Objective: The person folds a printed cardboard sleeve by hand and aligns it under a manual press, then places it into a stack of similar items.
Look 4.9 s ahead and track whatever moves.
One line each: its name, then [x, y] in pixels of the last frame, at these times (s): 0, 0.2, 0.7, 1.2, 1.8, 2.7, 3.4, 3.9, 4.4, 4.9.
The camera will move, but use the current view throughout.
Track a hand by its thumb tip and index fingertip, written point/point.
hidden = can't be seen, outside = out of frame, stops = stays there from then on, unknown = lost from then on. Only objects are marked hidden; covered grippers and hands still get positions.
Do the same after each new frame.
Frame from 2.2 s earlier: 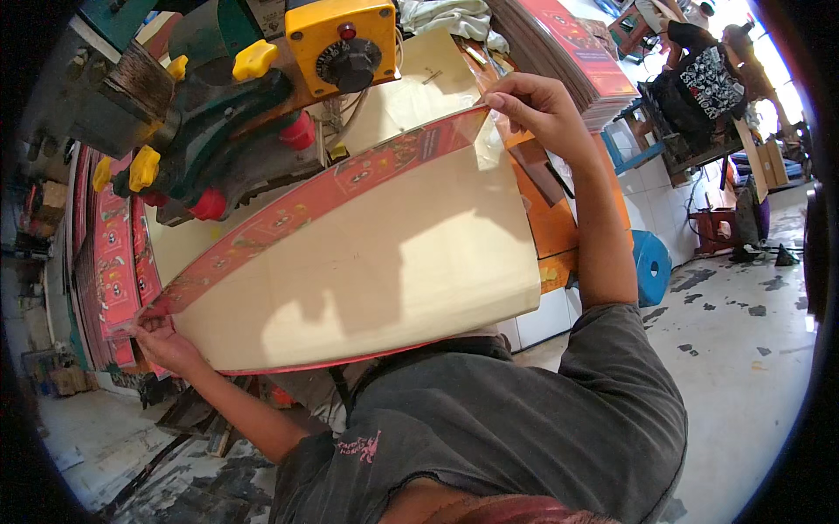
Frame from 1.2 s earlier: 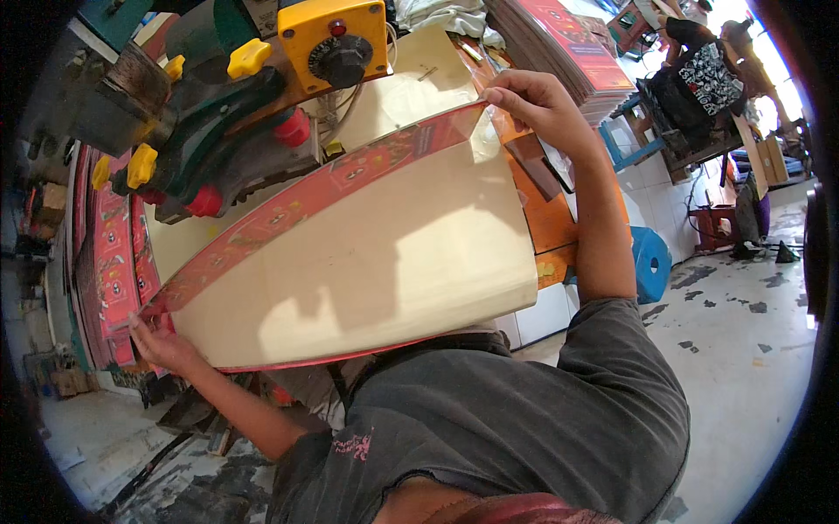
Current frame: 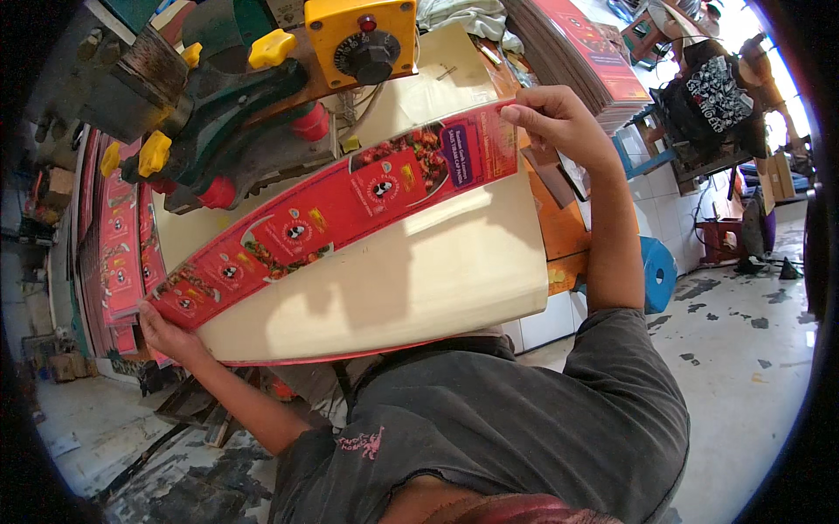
long red printed cardboard sleeve: [334, 206] [340, 204] [346, 205] [344, 204] [357, 203] [349, 199] [349, 195] [382, 177] [406, 179] [398, 156]
left hand: [143, 301]/[155, 292] [154, 289]/[155, 279] [161, 282]/[157, 276] [157, 285]/[155, 281] [169, 274]/[168, 273] [161, 280]/[159, 277] [162, 279]/[160, 275] [183, 281]/[188, 282] [196, 279]/[201, 281] [217, 286]/[212, 280]
right hand: [508, 114]/[512, 125] [512, 100]/[514, 122] [515, 95]/[506, 109] [518, 89]/[511, 108] [527, 80]/[512, 99] [532, 87]/[514, 94] [528, 83]/[525, 101] [546, 62]/[536, 79] [546, 68]/[537, 73] [567, 56]/[549, 43]

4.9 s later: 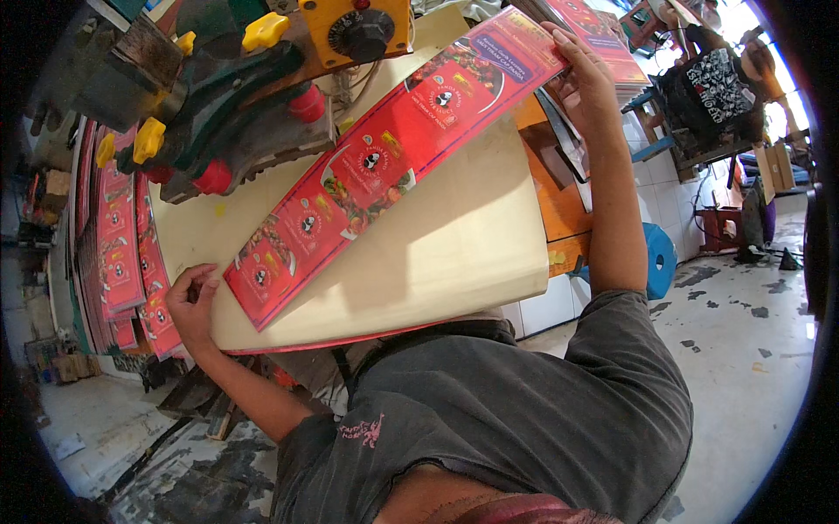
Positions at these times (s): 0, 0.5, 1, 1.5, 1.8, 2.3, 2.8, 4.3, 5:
long red printed cardboard sleeve: [396, 139] [387, 138] [415, 117] [427, 97] [454, 72] [497, 50] [506, 49] [501, 51] [408, 129]
right hand: [564, 39]/[546, 27] [540, 53]/[521, 26] [539, 53]/[527, 38] [519, 58]/[527, 10] [552, 42]/[545, 13] [597, 36]/[587, 19] [599, 37]/[591, 24] [597, 36]/[589, 19] [550, 38]/[514, 45]

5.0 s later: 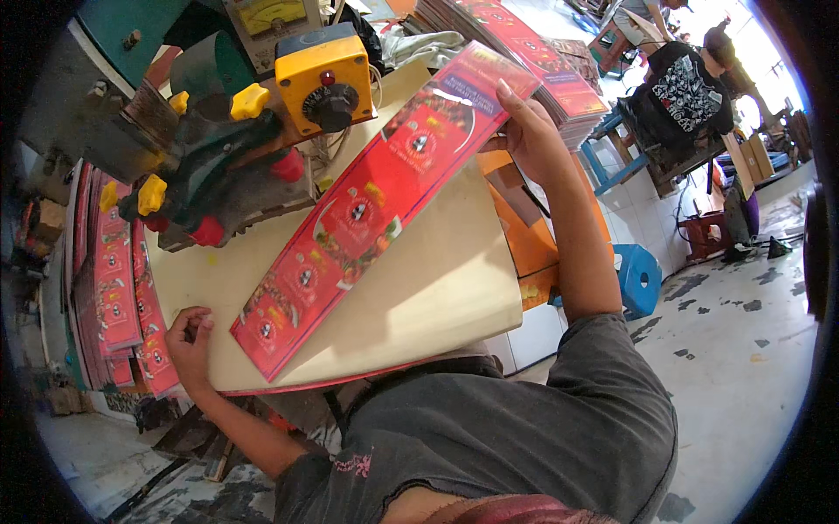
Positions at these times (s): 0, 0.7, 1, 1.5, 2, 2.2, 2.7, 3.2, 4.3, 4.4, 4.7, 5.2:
long red printed cardboard sleeve: [381, 182] [383, 185] [383, 199] [469, 179] [597, 175] [615, 108] [553, 26] [521, 28] [519, 38] [520, 39] [519, 39] [469, 30]
right hand: [506, 84]/[476, 93] [506, 85]/[493, 89] [530, 70]/[504, 85] [618, 75]/[599, 66] [740, 172]/[729, 156] [734, 195]/[727, 182] [677, 138]/[662, 121] [625, 111]/[606, 97] [595, 109]/[588, 120] [595, 108]/[587, 119] [594, 106]/[583, 118] [600, 132]/[591, 154]

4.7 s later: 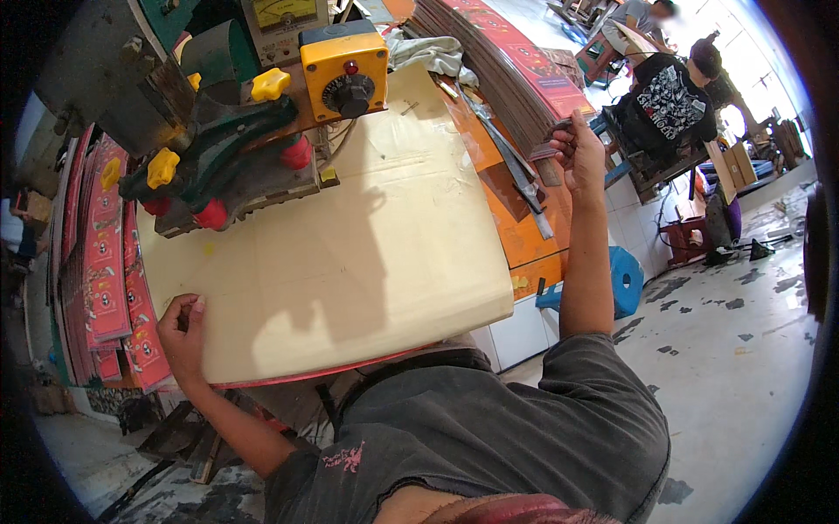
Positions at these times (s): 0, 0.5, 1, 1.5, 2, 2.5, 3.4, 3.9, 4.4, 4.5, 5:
long red printed cardboard sleeve: [514, 47] [471, 37] stops
bunch of red printed cardboard sleeves: [104, 241] [104, 241] [104, 241] [104, 241] [104, 241] [104, 241] [104, 241] [99, 257] [102, 249] [103, 251] [103, 259]
left hand: [200, 302]/[198, 303] [201, 302]/[198, 302] [206, 301]/[201, 298] [206, 299]/[203, 298] [208, 300]/[204, 299] [193, 294]/[191, 298] [138, 311]/[89, 303] [130, 315]/[86, 303] [128, 316]/[86, 306] [129, 318]/[87, 308] [138, 321]/[89, 321]
right hand: [580, 111]/[569, 123] [586, 134]/[577, 154] [382, 300]/[394, 284] [298, 297]/[312, 279] [285, 288]/[302, 278] stops

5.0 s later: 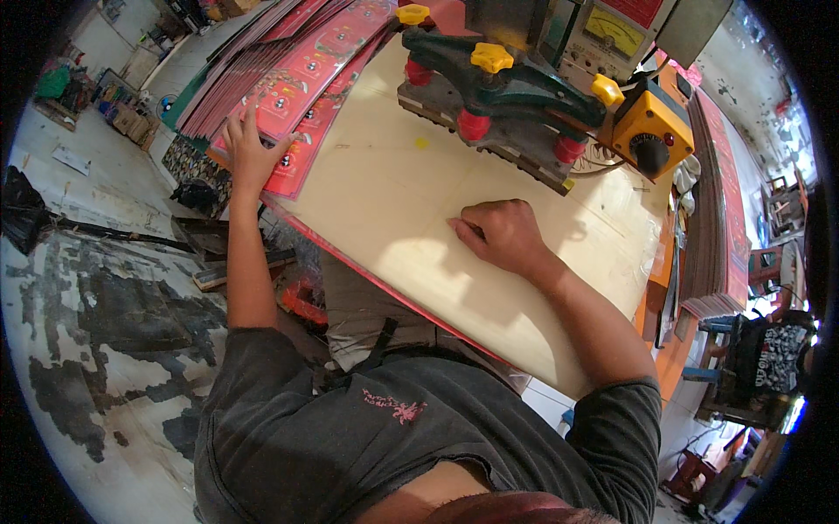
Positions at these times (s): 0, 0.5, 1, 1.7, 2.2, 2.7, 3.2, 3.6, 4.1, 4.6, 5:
bunch of red printed cardboard sleeves: [309, 67] [308, 71] [308, 70] [308, 66] [299, 60] [307, 60] [305, 62] [313, 67] [266, 77] [203, 151] [206, 317]
left hand: [295, 135]/[253, 95] [271, 131]/[235, 134] [273, 125]/[230, 121] [284, 128]/[234, 122] [292, 114]/[257, 105] [310, 114]/[273, 102] [307, 111]/[288, 120] [257, 122]/[255, 118] [200, 203]/[209, 186] [206, 270]/[216, 246] [209, 271]/[218, 249]

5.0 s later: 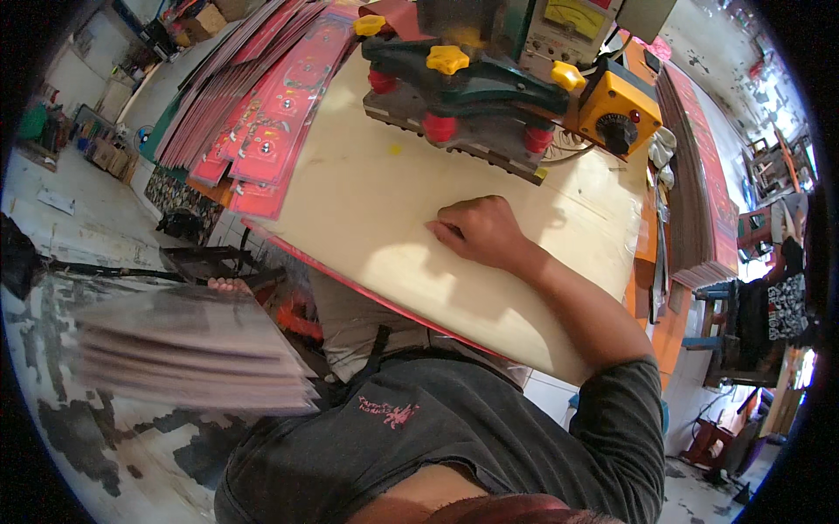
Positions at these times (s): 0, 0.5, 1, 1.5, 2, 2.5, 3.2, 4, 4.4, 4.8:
bunch of red printed cardboard sleeves: [203, 343] [307, 345] [367, 355] [404, 249] [459, 210] [469, 212] [495, 214] [494, 216] [488, 215] [488, 211]
left hand: [202, 297]/[208, 275] [195, 292]/[213, 278] [174, 280]/[195, 263] [178, 243]/[198, 231] [232, 181]/[248, 171] [246, 158]/[271, 162] [250, 157]/[274, 153] [247, 162]/[276, 158] [245, 164]/[275, 159] [239, 168]/[262, 156]
right hand: [438, 227]/[455, 230] [438, 231]/[456, 230] [452, 239]/[464, 233] [563, 203]/[534, 237] [655, 235]/[627, 234] [646, 243]/[630, 241] [668, 263]/[657, 244] [680, 272]/[659, 271] [676, 265]/[655, 275] [673, 261]/[647, 269]

